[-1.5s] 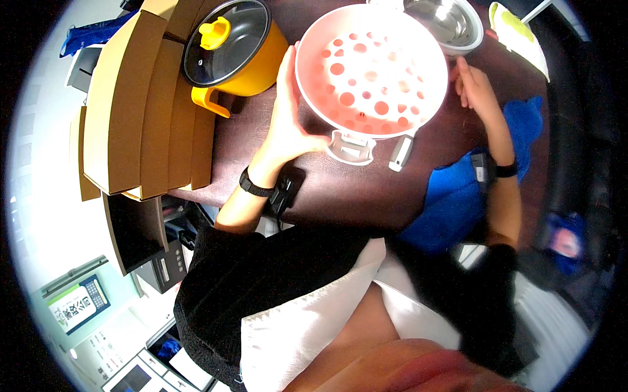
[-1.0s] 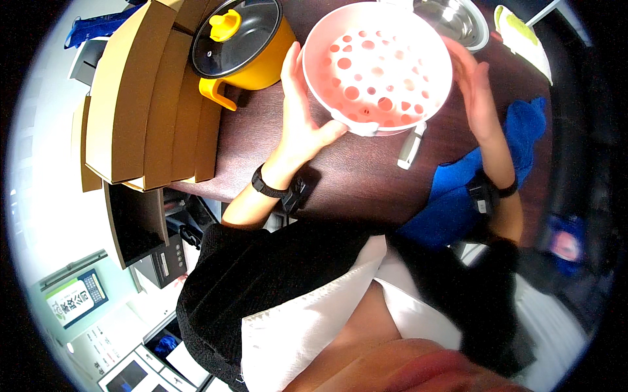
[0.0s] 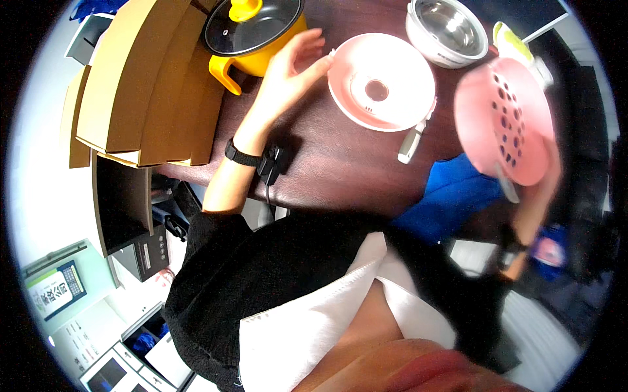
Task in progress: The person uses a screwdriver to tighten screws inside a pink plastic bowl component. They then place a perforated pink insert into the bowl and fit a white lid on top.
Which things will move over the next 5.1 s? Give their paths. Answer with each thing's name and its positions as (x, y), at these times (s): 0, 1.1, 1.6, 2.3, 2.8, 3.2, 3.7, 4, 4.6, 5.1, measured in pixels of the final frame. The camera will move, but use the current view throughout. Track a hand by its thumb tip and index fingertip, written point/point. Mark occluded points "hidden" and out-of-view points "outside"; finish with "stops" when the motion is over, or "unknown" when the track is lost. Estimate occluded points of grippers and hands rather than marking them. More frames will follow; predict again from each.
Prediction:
pink perforated steamer insert: (503, 122) (434, 79) (416, 78) (410, 78) (397, 66) (400, 66) (398, 65) (395, 64) (357, 72) (364, 70)
pink bowl-shaped cooker lid: (381, 82) (361, 90) (360, 111) hidden hidden hidden hidden hidden hidden hidden
left hand: (332, 60)/(324, 33) (324, 67)/(337, 63) (342, 85)/(352, 88) (345, 89)/(341, 67) (329, 72)/(334, 58) (332, 77)/(332, 50) (328, 82)/(333, 58) (324, 86)/(332, 64) (262, 62)/(299, 46) (282, 63)/(309, 43)
right hand: (545, 138)/(535, 123) (488, 101)/(475, 89) (469, 97)/(468, 81) (482, 76)/(460, 63) (466, 79)/(442, 69) (459, 78)/(467, 70) (458, 86)/(454, 76) (453, 98)/(451, 80) (420, 116)/(413, 120) (420, 109)/(415, 122)

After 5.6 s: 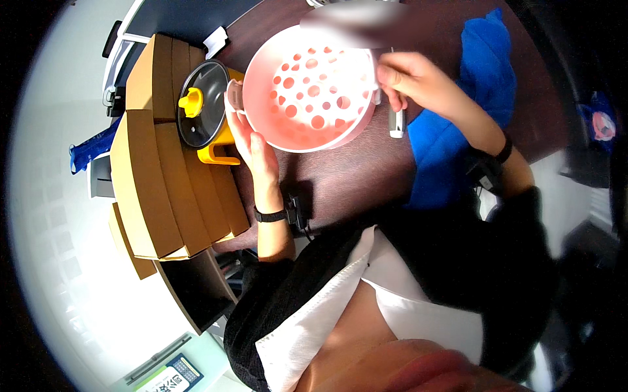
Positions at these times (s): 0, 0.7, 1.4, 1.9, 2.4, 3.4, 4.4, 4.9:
pink perforated steamer insert: (309, 89) (307, 72) (299, 62) (318, 49) (333, 45) (324, 38) (296, 7) outside
white cooker base with steel interior: (351, 12) (351, 12) outside outside outside outside stops
left hand: (258, 131)/(226, 90) (278, 121)/(233, 85) (255, 89)/(248, 77) (324, 89)/(272, 70) (343, 91)/(285, 64) (266, 69)/(269, 58) (291, 72)/(248, 45) outside
right hand: (374, 67)/(383, 89) outside outside outside outside outside/(386, 10) outside outside

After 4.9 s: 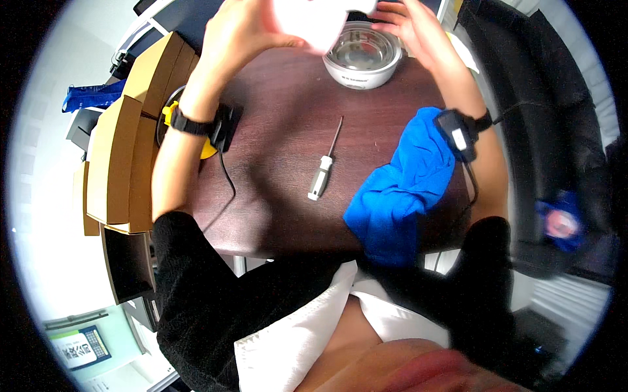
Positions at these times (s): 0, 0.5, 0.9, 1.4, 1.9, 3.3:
pink perforated steamer insert: (312, 24) (360, 26) (365, 48) (370, 52) (367, 50) (356, 47)
pink bowl-shaped cooker lid: (280, 10) (353, 2) (335, 2) (353, 3) (362, 7) (354, 17)
white cooker base with steel interior: (361, 56) (361, 56) (361, 56) (361, 56) (361, 56) (361, 71)
left hand: (305, 37)/outside (350, 18)/outside (366, 28)/outside (382, 41)/(420, 1) (387, 39)/outside (308, 33)/(322, 31)
right hand: outside (411, 21)/(400, 22) (398, 40)/(394, 42) (407, 37)/(399, 41) (397, 39)/(391, 53) (407, 43)/(405, 61)

